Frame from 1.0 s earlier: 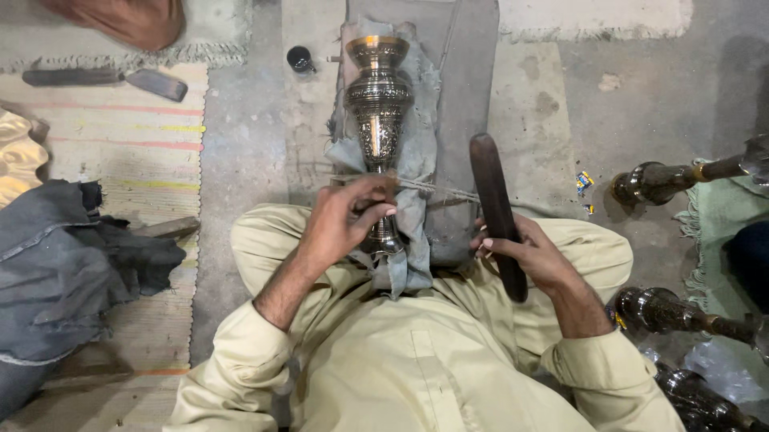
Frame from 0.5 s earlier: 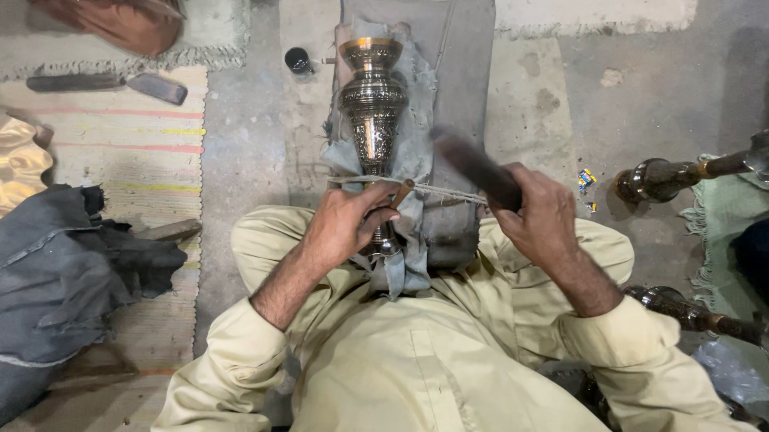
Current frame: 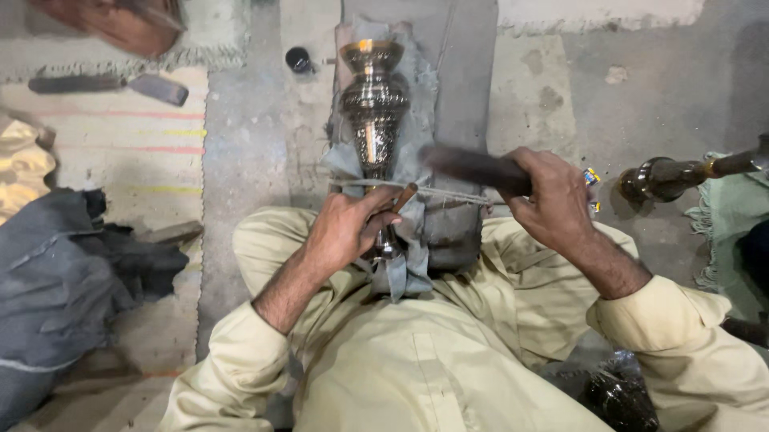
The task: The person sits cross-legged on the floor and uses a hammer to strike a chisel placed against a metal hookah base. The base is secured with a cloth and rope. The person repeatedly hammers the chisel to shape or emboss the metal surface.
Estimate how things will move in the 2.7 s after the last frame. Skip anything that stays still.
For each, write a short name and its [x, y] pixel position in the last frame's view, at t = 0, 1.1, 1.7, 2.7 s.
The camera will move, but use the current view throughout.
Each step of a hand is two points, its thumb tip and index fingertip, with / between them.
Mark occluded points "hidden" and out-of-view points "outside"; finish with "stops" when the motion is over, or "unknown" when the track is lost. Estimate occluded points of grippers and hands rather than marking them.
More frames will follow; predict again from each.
dark wooden mallet stick: [502, 174] [487, 163] [481, 177] [478, 144]
small brown chisel: [401, 199] [379, 204] [339, 186] [377, 201]
left hand: [401, 218]/[400, 192] [380, 219]/[376, 190] [357, 205]/[347, 180] [381, 217]/[373, 193]
right hand: [511, 187]/[506, 164] [493, 167]/[481, 150] [488, 198]/[484, 169] [483, 151]/[475, 130]

